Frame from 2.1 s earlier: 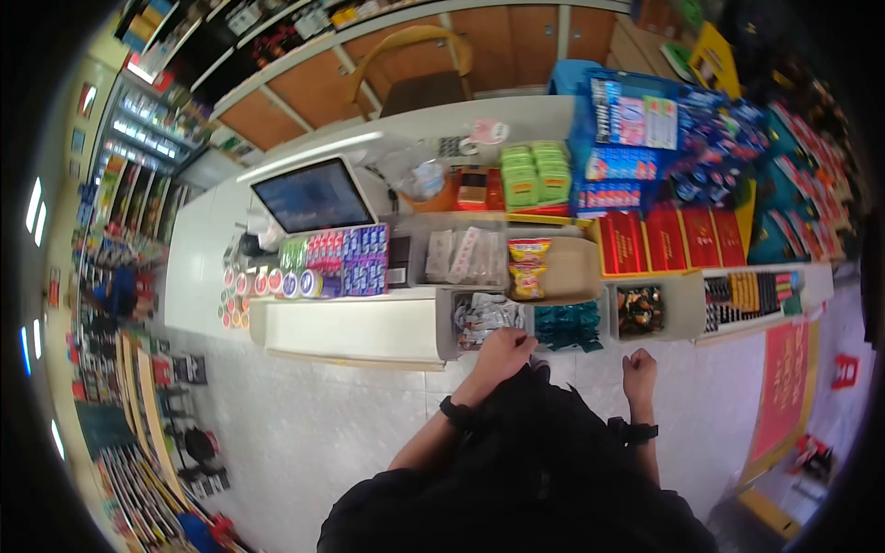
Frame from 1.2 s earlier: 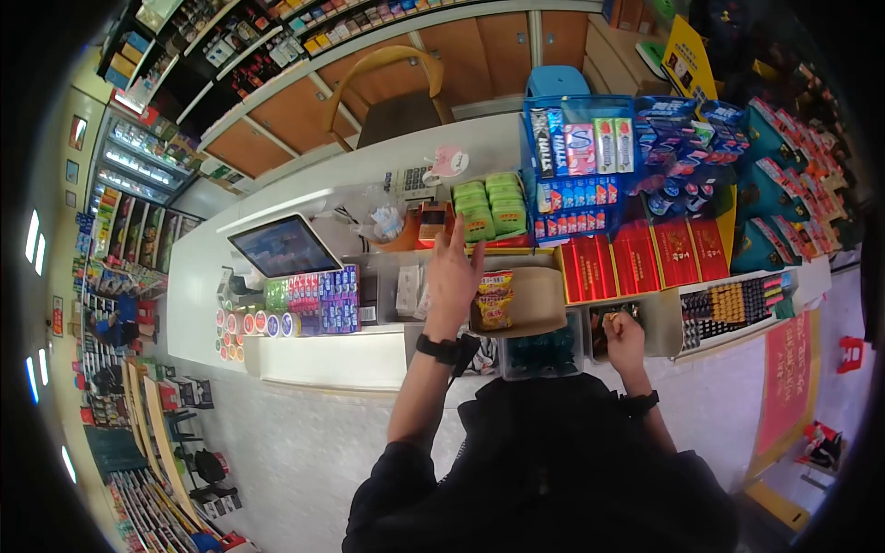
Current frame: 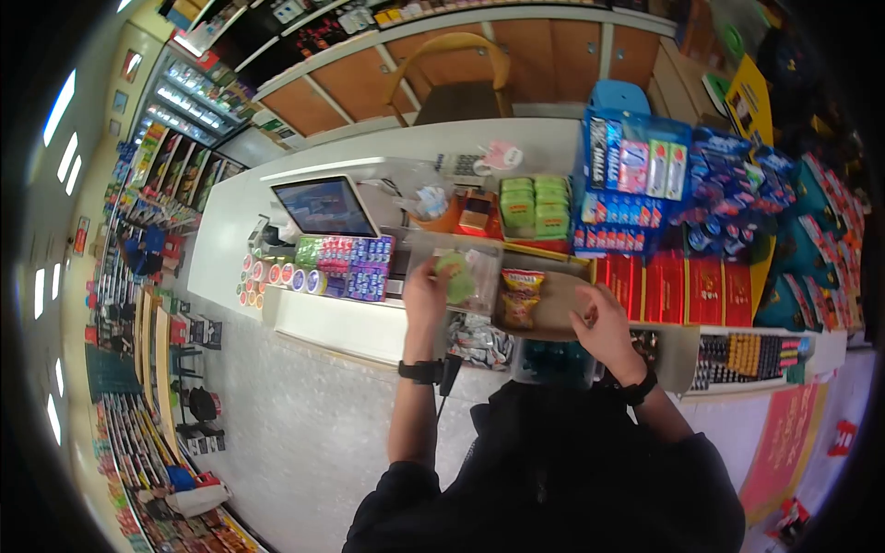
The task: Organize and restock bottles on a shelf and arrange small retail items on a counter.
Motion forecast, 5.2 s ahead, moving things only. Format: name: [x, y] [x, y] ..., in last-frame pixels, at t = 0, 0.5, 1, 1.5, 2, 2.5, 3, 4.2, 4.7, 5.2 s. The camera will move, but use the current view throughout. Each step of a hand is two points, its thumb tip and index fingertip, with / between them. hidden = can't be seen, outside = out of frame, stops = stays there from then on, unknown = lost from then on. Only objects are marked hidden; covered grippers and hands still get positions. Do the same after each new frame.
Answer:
light green packet: [552, 231] [532, 235] [460, 271] [469, 290] stops
light green packet: hidden hidden [506, 218] [501, 211] [512, 213] [479, 224] [480, 246] hidden [473, 284] [473, 284]
light green packet: hidden hidden hidden hidden hidden hidden [543, 231] [574, 302] stops
bunch of light green packets: [534, 188] [534, 188] [534, 188] [534, 188] [534, 188] [534, 188] [534, 188] [535, 194] [530, 196] [516, 211]
left hand: [446, 265]/[437, 257] [449, 264]/[443, 259] [443, 298]/[446, 298] [435, 321]/[438, 322] [443, 317]/[445, 317] [437, 319]/[440, 319] [465, 311]/[466, 312] [554, 206]/[546, 183] [544, 207]/[539, 185] [518, 223]/[506, 204]
right hand: [574, 309]/[579, 292] [556, 238]/[552, 220] [459, 259]/[467, 239] [482, 220]/[487, 194] [511, 218]/[508, 193] [478, 228]/[489, 204] [491, 267]/[495, 240] [583, 315]/[582, 294] [598, 332]/[597, 316] [633, 349]/[636, 342]

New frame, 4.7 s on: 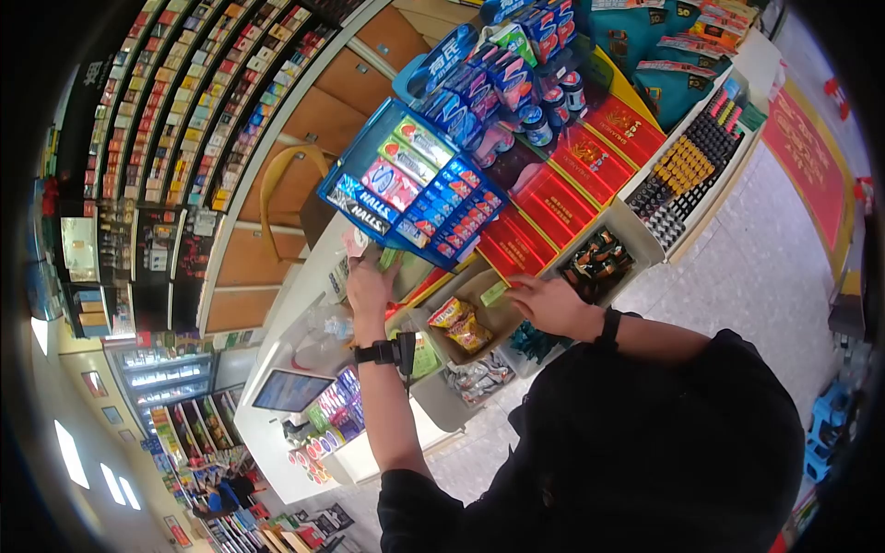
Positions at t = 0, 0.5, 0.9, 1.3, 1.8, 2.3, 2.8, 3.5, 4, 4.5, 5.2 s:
bunch of light green packets: [384, 260] [362, 304] [480, 321] [495, 311] [486, 312] stops
blue and red gum pack: hidden hidden hidden hidden hidden [489, 202] [489, 202] [483, 206] [541, 204] [549, 201] [550, 194]
left hand: [396, 259]/[379, 248] [363, 315]/[347, 310] [481, 328]/[468, 312] [503, 317]/[487, 305] [507, 326]/[487, 314] [538, 327]/[531, 335] [525, 348]/[523, 356] [502, 337]/[502, 345] [531, 294]/[532, 306] [486, 197]/[478, 211] [484, 199]/[481, 216]
right hand: [523, 304]/[510, 292] [560, 291]/[557, 282] [581, 291]/[581, 281] [596, 289]/[598, 279] [607, 289]/[608, 279] [608, 274]/[607, 265] [494, 239]/[474, 207] [512, 236]/[482, 217] [540, 188]/[529, 182] [548, 188]/[547, 180] [545, 197]/[542, 173]

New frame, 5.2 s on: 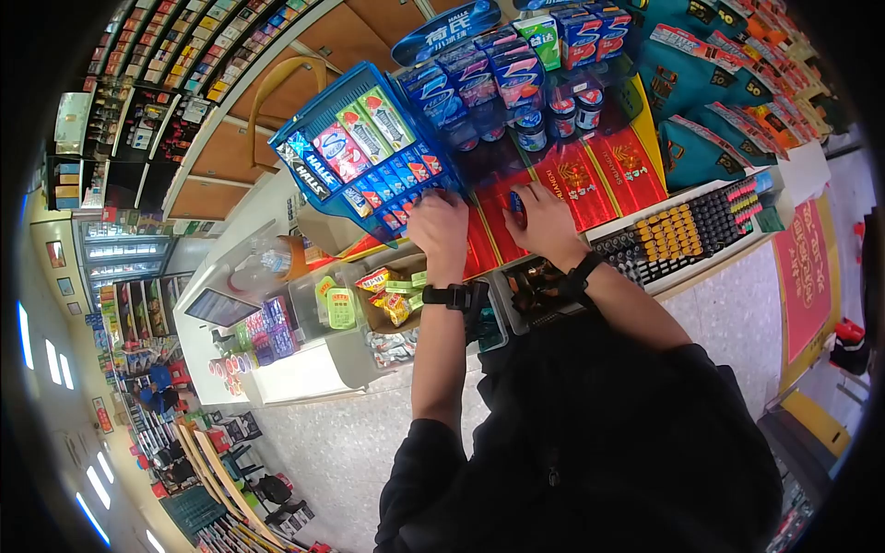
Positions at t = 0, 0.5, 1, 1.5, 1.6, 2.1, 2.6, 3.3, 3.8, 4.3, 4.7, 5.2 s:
blue and red gum pack: [516, 206] [520, 206] [516, 211] [513, 213] [515, 215] [528, 212] [533, 220] stops
blue and red gum pack: [442, 196] [438, 195] [475, 219] [496, 216] [500, 217] [516, 217] [520, 225] [512, 232] stops
blue and red gum pack: [429, 198] [429, 198] [429, 198] [429, 198] [429, 198] [429, 198] [429, 198] [429, 198] [432, 190] [432, 193] [423, 193] [493, 231]
left hand: [447, 185]/[438, 200] [446, 186]/[435, 209] [488, 223]/[469, 232] [504, 229]/[497, 232] [507, 228]/[499, 230] [521, 230]/[512, 228] [458, 253]/[460, 266] [491, 287]/[493, 295] [479, 294]/[480, 298] [480, 295]/[482, 300] [479, 296]/[481, 300] [460, 273]/[462, 280]
right hand: [508, 207]/[517, 182] [513, 204]/[520, 188] [525, 198]/[519, 183] [516, 212]/[515, 200] [520, 216]/[519, 202] [520, 214]/[530, 193] [521, 214]/[530, 198] [439, 226]/[413, 190] [437, 217]/[423, 180] [420, 207]/[423, 183] [420, 198]/[431, 187] [495, 235]/[510, 234]

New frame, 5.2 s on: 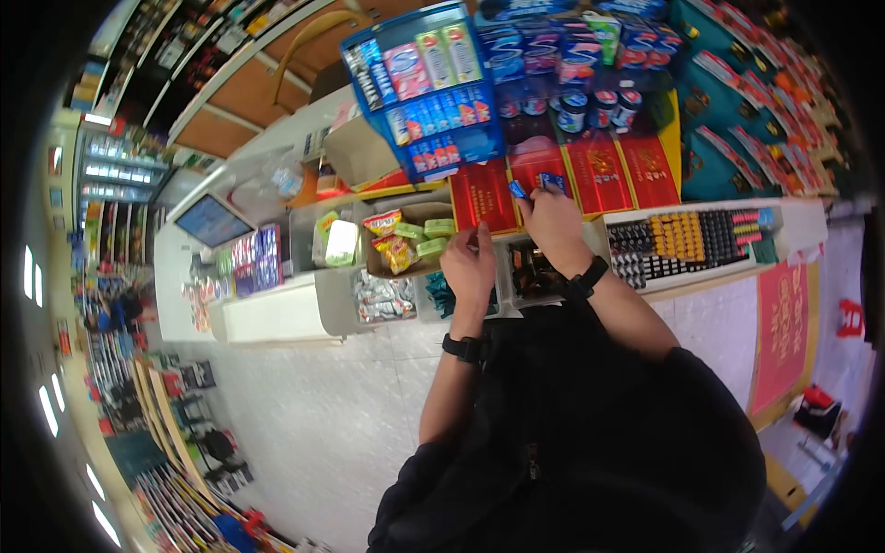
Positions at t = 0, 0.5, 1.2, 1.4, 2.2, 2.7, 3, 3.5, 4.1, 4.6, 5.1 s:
blue and red gum pack: [557, 185] [557, 185] [557, 185] [557, 185] [557, 185] [543, 195] [540, 196] [542, 197] stops
blue and red gum pack: [452, 152] [455, 148] [455, 147] [451, 146] [508, 198] [508, 206] stops
blue and red gum pack: [441, 156] [441, 156] [441, 156] [441, 156] [441, 156] [441, 156] [434, 152] [439, 150] [434, 152] [465, 187] [494, 197]
left hand: [483, 222]/[480, 233] [462, 143]/[438, 151] [463, 140]/[444, 147] [463, 139]/[438, 151] [518, 199]/[501, 200] [486, 187]/[475, 185] [449, 145]/[422, 147] [449, 144]/[433, 148] [450, 148]/[428, 154] [480, 188]/[461, 204] [504, 206]/[493, 207]
right hand: [521, 196]/[535, 199] [608, 160]/[613, 170] [594, 145]/[606, 159] [595, 141]/[605, 160] [555, 159]/[569, 170] [537, 163]/[542, 178] [535, 164]/[542, 179] [532, 166]/[541, 177] [555, 174]/[562, 168] [557, 176]/[557, 173] [546, 182]/[555, 173]

